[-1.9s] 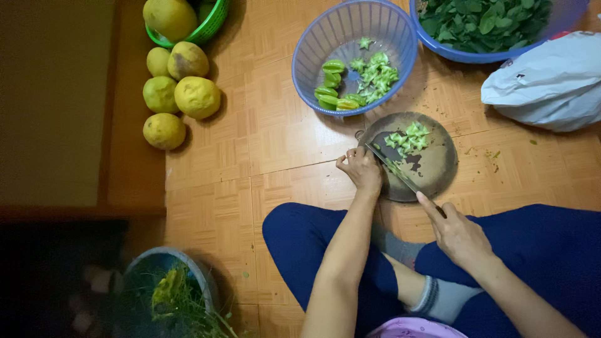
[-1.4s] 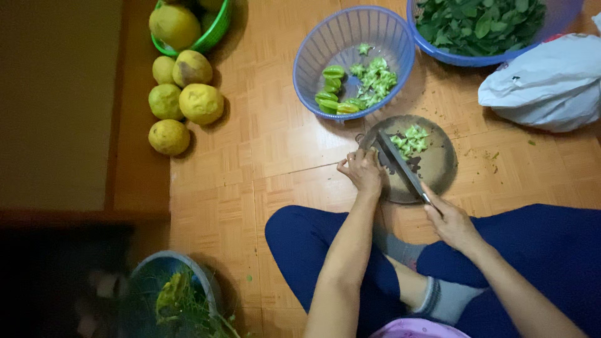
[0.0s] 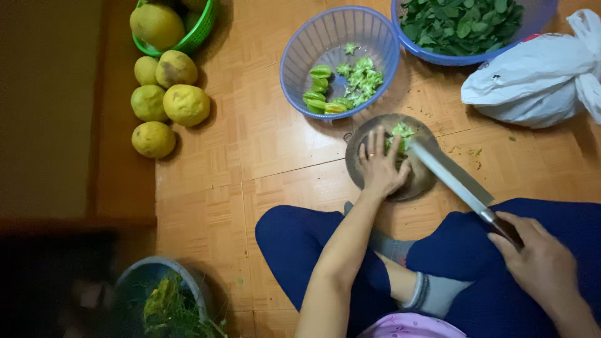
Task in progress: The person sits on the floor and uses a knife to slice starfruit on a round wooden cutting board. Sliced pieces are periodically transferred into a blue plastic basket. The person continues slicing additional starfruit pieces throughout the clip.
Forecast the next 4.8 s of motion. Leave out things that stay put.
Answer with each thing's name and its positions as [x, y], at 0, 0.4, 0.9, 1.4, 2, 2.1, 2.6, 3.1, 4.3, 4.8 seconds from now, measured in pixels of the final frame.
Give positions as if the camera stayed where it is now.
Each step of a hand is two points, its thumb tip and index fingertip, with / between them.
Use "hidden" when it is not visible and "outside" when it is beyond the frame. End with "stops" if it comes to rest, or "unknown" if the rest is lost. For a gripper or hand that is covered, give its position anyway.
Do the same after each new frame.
kitchen knife with wooden handle: [467, 192] [444, 182] [425, 177] [400, 188] [394, 165] [393, 150] [398, 127] [405, 150] [378, 181] [394, 177]
bunch of green starfruit slices: [400, 137] [395, 140] [403, 143] [397, 144] [380, 119] [377, 98] [368, 98] [360, 99] hidden hidden
yellow-green starfruit: [335, 108] [335, 108] [335, 108] [335, 108] [335, 108] [335, 108] [335, 108] hidden [337, 138] [361, 156]
left hand: [405, 161]/[394, 131] [396, 150]/[375, 125] [411, 149]/[393, 125] [401, 144]/[393, 129] [387, 119]/[380, 104] [385, 98]/[376, 82] [373, 62]/[364, 51] [346, 94]/[343, 91] [339, 136]/[332, 128] [363, 158]/[356, 147]
right hand: [490, 237]/[501, 214] [438, 214]/[435, 205] [419, 210]/[425, 196] [399, 212]/[402, 195] [400, 195]/[401, 175] [399, 177]/[401, 157] [406, 160]/[406, 140] [423, 191]/[421, 173] [399, 211]/[401, 200] [408, 215]/[413, 193]

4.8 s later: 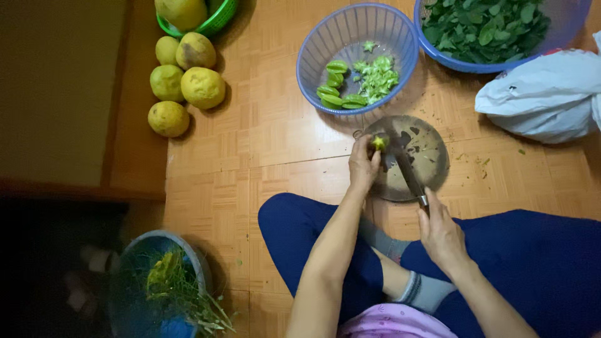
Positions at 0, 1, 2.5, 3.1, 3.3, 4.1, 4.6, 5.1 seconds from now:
kitchen knife with wooden handle: [408, 172] [399, 177] [397, 187] [393, 168] [406, 175] [397, 163] [402, 184] [404, 164]
left hand: [378, 151]/[372, 138] [375, 158]/[378, 147] [372, 164]/[373, 156] [371, 165]/[375, 152] [373, 164]/[376, 151] [374, 163]/[377, 151] [377, 165]/[379, 159] [376, 161]/[379, 149]
right hand: [419, 212]/[427, 190] [417, 227]/[411, 194] [416, 242]/[410, 209] [409, 216]/[405, 187] [416, 221]/[417, 192] [410, 209]/[409, 183] [426, 236]/[418, 203] [413, 202]/[414, 177]

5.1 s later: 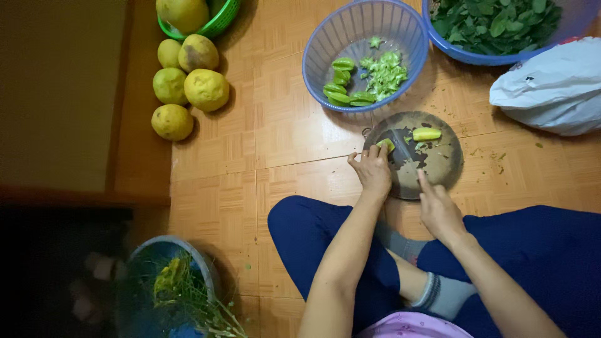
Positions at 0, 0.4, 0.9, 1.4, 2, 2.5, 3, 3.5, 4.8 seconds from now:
kitchen knife with wooden handle: [410, 159] [415, 180] [401, 163] [417, 179] [401, 162] [418, 183] [402, 165] [424, 172] [417, 177]
right hand: [421, 199]/[422, 172] [440, 231]/[431, 200] [425, 209]/[416, 179] [443, 229]/[435, 200] [424, 208]/[418, 178] [447, 235]/[436, 204] [427, 212]/[418, 182] [448, 221]/[442, 192] [447, 226]/[435, 194]

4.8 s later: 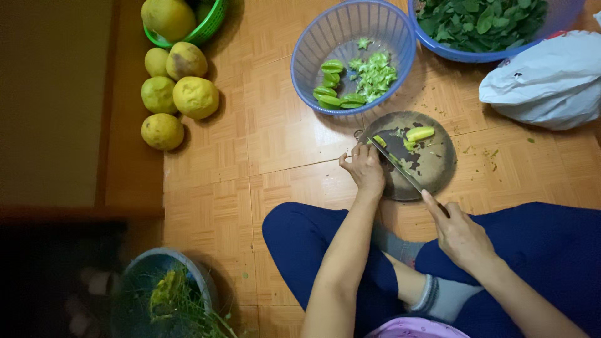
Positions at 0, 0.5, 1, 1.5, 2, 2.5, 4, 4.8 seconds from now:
kitchen knife with wooden handle: [407, 176] [388, 154] [409, 177] [392, 159] [407, 174] [389, 161] [410, 168] [400, 163]
right hand: [439, 224]/[425, 192] [413, 197]/[405, 168] [441, 227]/[426, 193] [418, 203]/[407, 173] [438, 219]/[427, 189] [419, 206]/[405, 177] [433, 211]/[426, 184] [428, 211]/[413, 178]

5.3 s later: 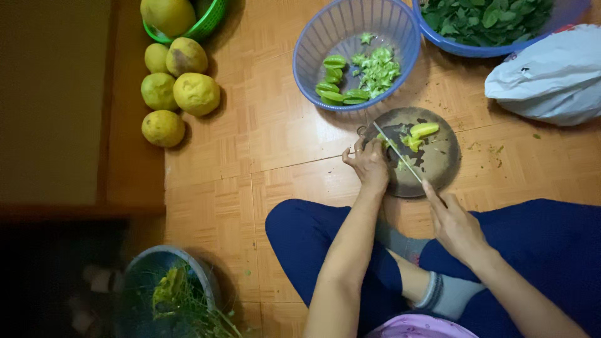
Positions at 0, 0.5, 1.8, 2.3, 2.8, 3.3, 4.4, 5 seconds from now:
kitchen knife with wooden handle: [408, 165] [399, 165] [407, 169] [404, 180] [390, 162] [409, 165] [387, 151] [408, 159]
right hand: [433, 213]/[426, 183] [426, 217]/[414, 181] [425, 210]/[424, 181] [434, 229]/[422, 196] [416, 209]/[404, 177] [431, 213]/[427, 185] [416, 193]/[402, 164] [431, 198]/[426, 170]

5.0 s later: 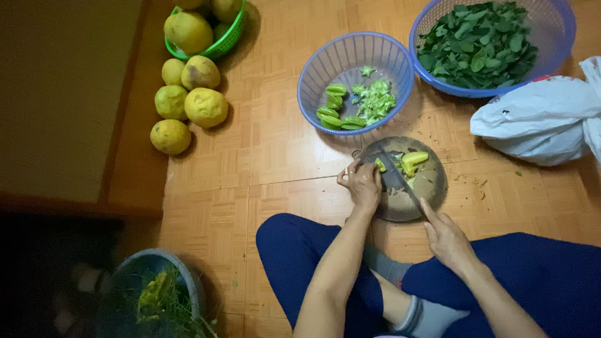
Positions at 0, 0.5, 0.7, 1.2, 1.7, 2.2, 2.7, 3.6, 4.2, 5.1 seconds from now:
kitchen knife with wooden handle: [406, 185] [394, 189] [396, 191] [391, 195] [398, 198] [393, 199] [390, 187] [387, 187] [404, 195] [392, 189]
right hand: [425, 225]/[422, 198] [413, 234]/[409, 205] [418, 238]/[411, 209] [413, 246]/[404, 213] [423, 247]/[414, 215] [419, 252]/[408, 219] [412, 234]/[402, 204] [412, 239]/[400, 204] [422, 242]/[417, 212] [413, 237]/[404, 207]

